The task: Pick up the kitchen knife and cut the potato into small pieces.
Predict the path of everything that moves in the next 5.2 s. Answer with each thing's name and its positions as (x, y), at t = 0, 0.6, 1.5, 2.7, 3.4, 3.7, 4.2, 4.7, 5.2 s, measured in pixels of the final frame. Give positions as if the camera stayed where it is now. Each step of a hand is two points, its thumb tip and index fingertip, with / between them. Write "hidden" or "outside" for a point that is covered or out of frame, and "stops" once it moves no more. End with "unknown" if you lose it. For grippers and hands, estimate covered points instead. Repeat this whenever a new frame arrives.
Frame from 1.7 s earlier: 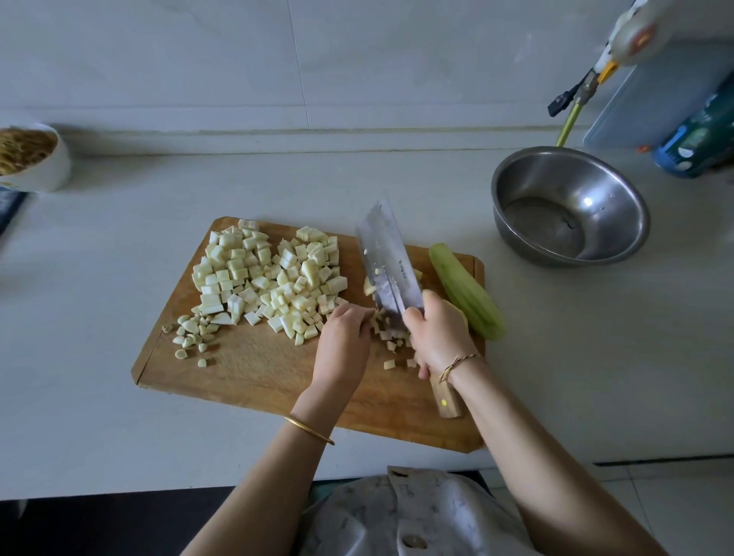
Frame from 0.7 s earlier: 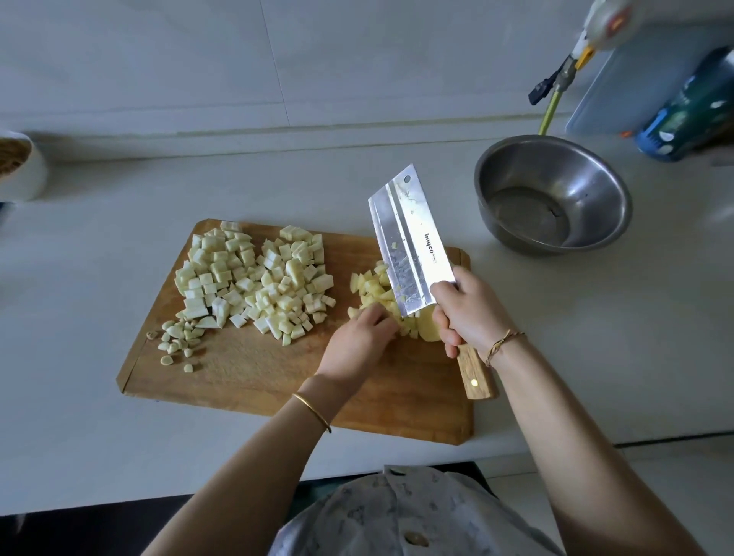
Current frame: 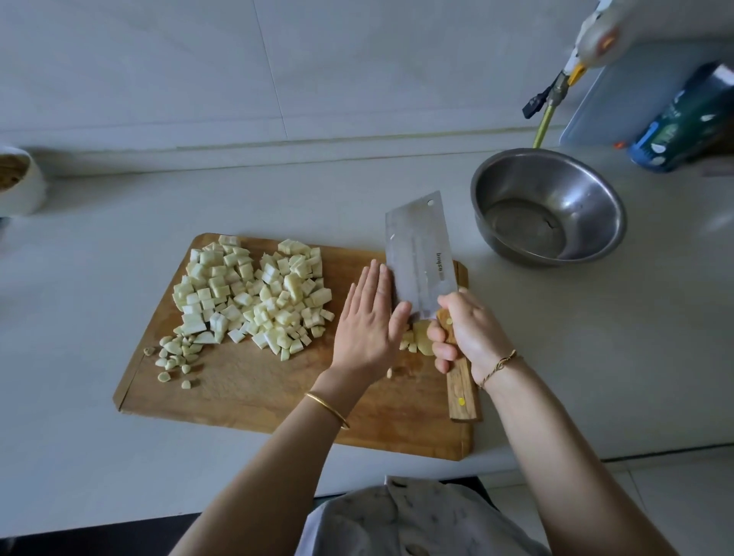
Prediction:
steel cleaver with wooden handle: (427, 277) (407, 274) (372, 293) (447, 306) (447, 281) (430, 284) (423, 280) (421, 267) (408, 267)
bunch of diced yellow potato: (405, 327) (391, 306) (381, 288) (406, 327) (389, 317) stops
left hand: (406, 302)/(382, 265) (304, 244)/(309, 241) (439, 290)/(445, 277) (391, 285)/(393, 283) (362, 275)/(366, 271) (360, 270)/(371, 278) (363, 294)/(359, 259) (388, 380)/(359, 343) (370, 339)/(341, 294)
right hand: (439, 299)/(436, 307) (429, 310)/(444, 295) (428, 369)/(453, 338) (461, 339)/(487, 326) (463, 321)/(501, 316) (444, 328)/(486, 327) (442, 323)/(478, 325) (439, 306)/(460, 302) (429, 311)/(450, 305)

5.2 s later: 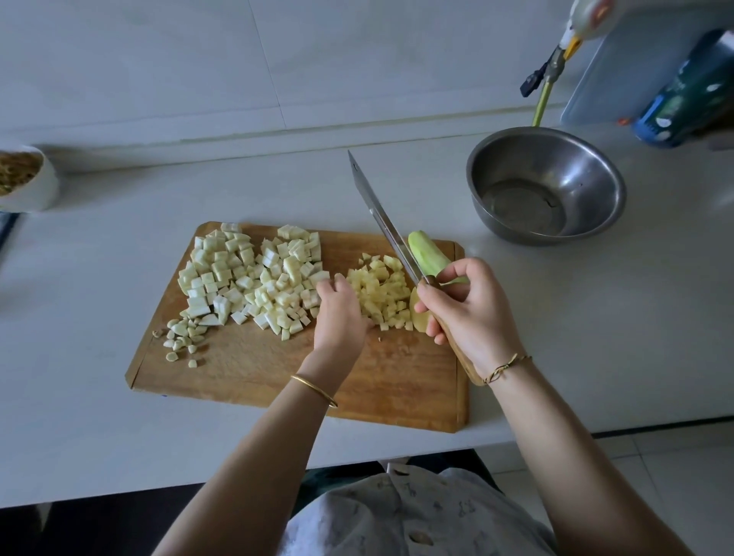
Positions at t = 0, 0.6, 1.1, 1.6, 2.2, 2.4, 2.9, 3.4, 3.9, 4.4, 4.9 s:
steel cleaver with wooden handle: (398, 243) (430, 234) (447, 235) (390, 295) (371, 312) (378, 306) (394, 285) (395, 288) (399, 273) (384, 299) (393, 281)
peeled potato half: (420, 312) (420, 312) (433, 305) (323, 324) (330, 335) (336, 337) (349, 330) (363, 324) (362, 334) (353, 330) (355, 321)
bunch of diced yellow potato: (381, 292) (394, 290) (371, 273) (356, 287) (386, 282) (391, 277) (405, 270) (406, 267) (374, 287) (395, 271) (391, 273)
left hand: (368, 318)/(339, 276) (379, 288)/(378, 258) (439, 324)/(423, 271) (344, 337)/(315, 289) (352, 347)/(320, 292) (358, 346)/(328, 290) (370, 344)/(341, 286) (381, 339)/(349, 301) (381, 352)/(355, 299) (378, 339)/(348, 299) (377, 320)/(347, 304)
right hand: (420, 285)/(440, 279) (454, 272)/(464, 269) (473, 271)/(476, 267) (409, 323)/(427, 344) (386, 332)/(405, 350) (395, 324)/(417, 340) (413, 304)/(432, 318) (415, 313)/(436, 332) (416, 291)/(438, 309) (403, 320)/(425, 336) (410, 310)/(428, 334)

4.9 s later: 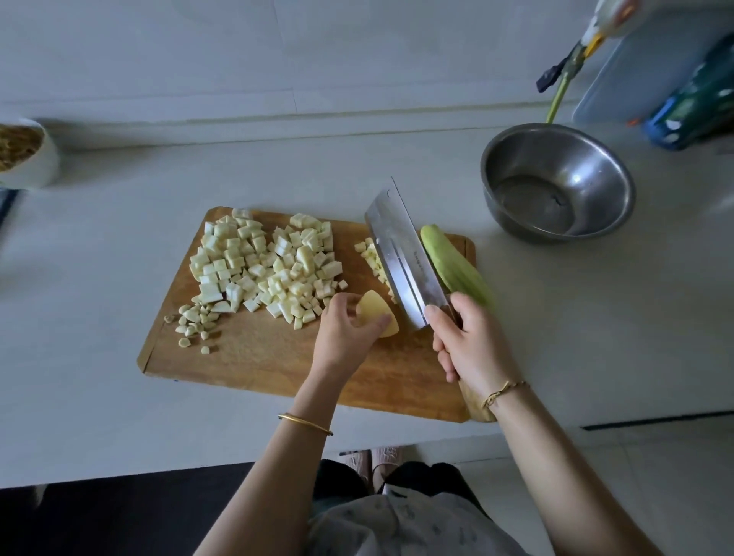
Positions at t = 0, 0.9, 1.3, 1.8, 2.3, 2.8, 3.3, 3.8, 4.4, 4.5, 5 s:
steel cleaver with wooden handle: (413, 275) (401, 287) (396, 288) (381, 280) (388, 291) (394, 313) (404, 298) (399, 299) (386, 294) (382, 293) (373, 287)
left hand: (391, 312)/(360, 295) (389, 307)/(370, 301) (387, 306)/(368, 299) (382, 307)/(368, 302) (384, 308)/(370, 302) (381, 318)/(366, 310) (382, 317)/(359, 306) (376, 312)/(356, 305) (373, 313)/(360, 306) stops
right hand: (428, 304)/(446, 329) (417, 314)/(437, 332) (411, 315)/(434, 339) (396, 308)/(415, 328) (402, 324)/(419, 337) (409, 343)/(424, 360) (423, 326)/(439, 346) (418, 324)/(437, 348) (401, 314)/(417, 339) (398, 313)/(412, 336) (384, 314)/(397, 333)

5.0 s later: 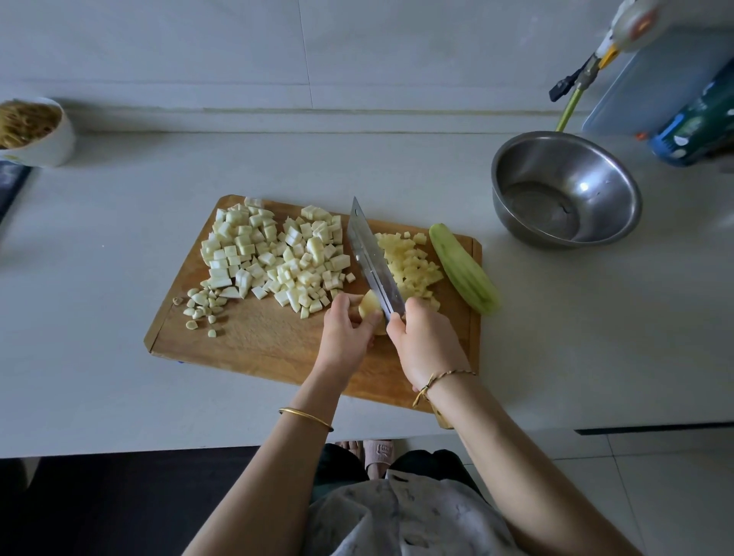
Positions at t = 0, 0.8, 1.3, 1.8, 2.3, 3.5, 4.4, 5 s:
steel cleaver with wooden handle: (383, 280) (397, 290) (410, 278) (400, 289) (393, 284) (401, 283) (416, 276) (405, 284)
left hand: (378, 309)/(369, 300) (379, 312)/(367, 299) (379, 308)/(366, 296) (378, 305)/(366, 297) (376, 307)/(368, 298) (381, 310)/(368, 299) (387, 314)/(366, 287) (395, 328)/(368, 286)
right hand: (393, 307)/(404, 326) (409, 321)/(414, 339) (426, 311)/(441, 331) (416, 316)/(432, 340) (402, 307)/(410, 327) (412, 310)/(414, 325) (433, 310)/(444, 330) (426, 316)/(441, 335)

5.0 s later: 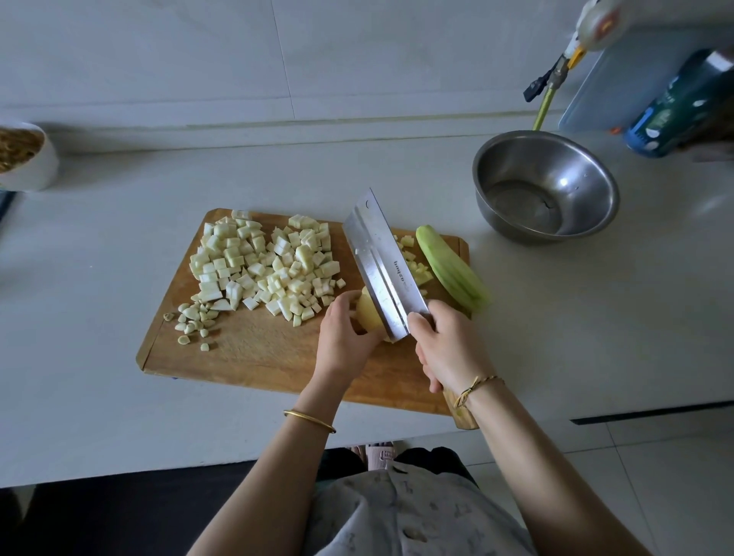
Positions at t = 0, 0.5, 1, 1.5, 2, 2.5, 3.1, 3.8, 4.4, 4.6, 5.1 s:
steel cleaver with wooden handle: (393, 285) (389, 291) (386, 288) (381, 286) (380, 287) (372, 288) (397, 273) (396, 288) (388, 284) (384, 283) (375, 283)
left hand: (387, 330)/(358, 290) (382, 328)/(356, 292) (384, 327)/(358, 292) (373, 327)/(356, 300) (373, 328)/(359, 305) (375, 330)/(362, 305) (373, 324)/(363, 305) (368, 325)/(362, 310) stops
right hand: (416, 316)/(431, 333) (412, 320)/(429, 339) (406, 314)/(421, 334) (400, 310)/(413, 332) (396, 308)/(405, 328) (384, 313)/(395, 333) (415, 305)/(426, 324) (419, 315)/(427, 329) (408, 312)/(418, 324) (403, 311)/(416, 322) (387, 310)/(396, 328)

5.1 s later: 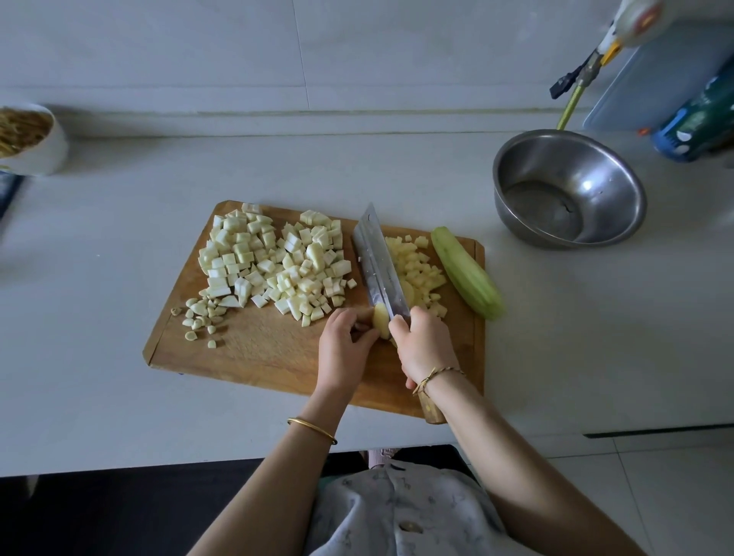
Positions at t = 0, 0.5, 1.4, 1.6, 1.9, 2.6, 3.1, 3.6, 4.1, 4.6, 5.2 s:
steel cleaver with wooden handle: (388, 287) (434, 268) (458, 270) (460, 264) (467, 267) (417, 301) (423, 322) (436, 330) (428, 336) (414, 335) (425, 338)
peeled potato half: (382, 320) (392, 320) (405, 322) (416, 328) (422, 335) (373, 353) (382, 352) (390, 345) stops
left hand: (376, 331)/(375, 313) (381, 328)/(375, 306) (408, 341)/(399, 295) (408, 350)/(417, 302) (433, 353)/(423, 309) (381, 372)/(357, 324) (367, 361)/(357, 318) (374, 352)/(378, 317) (391, 349)/(375, 322) (389, 354)/(376, 325) (387, 354)/(376, 333)
right hand: (399, 315)/(408, 334) (448, 303)/(454, 322) (475, 303)/(483, 321) (476, 296)/(485, 317) (481, 298)/(491, 322) (441, 329)/(463, 347) (451, 349)/(475, 365) (460, 352)/(480, 372) (455, 355)/(465, 374) (436, 362)/(443, 377) (447, 361)/(459, 383)

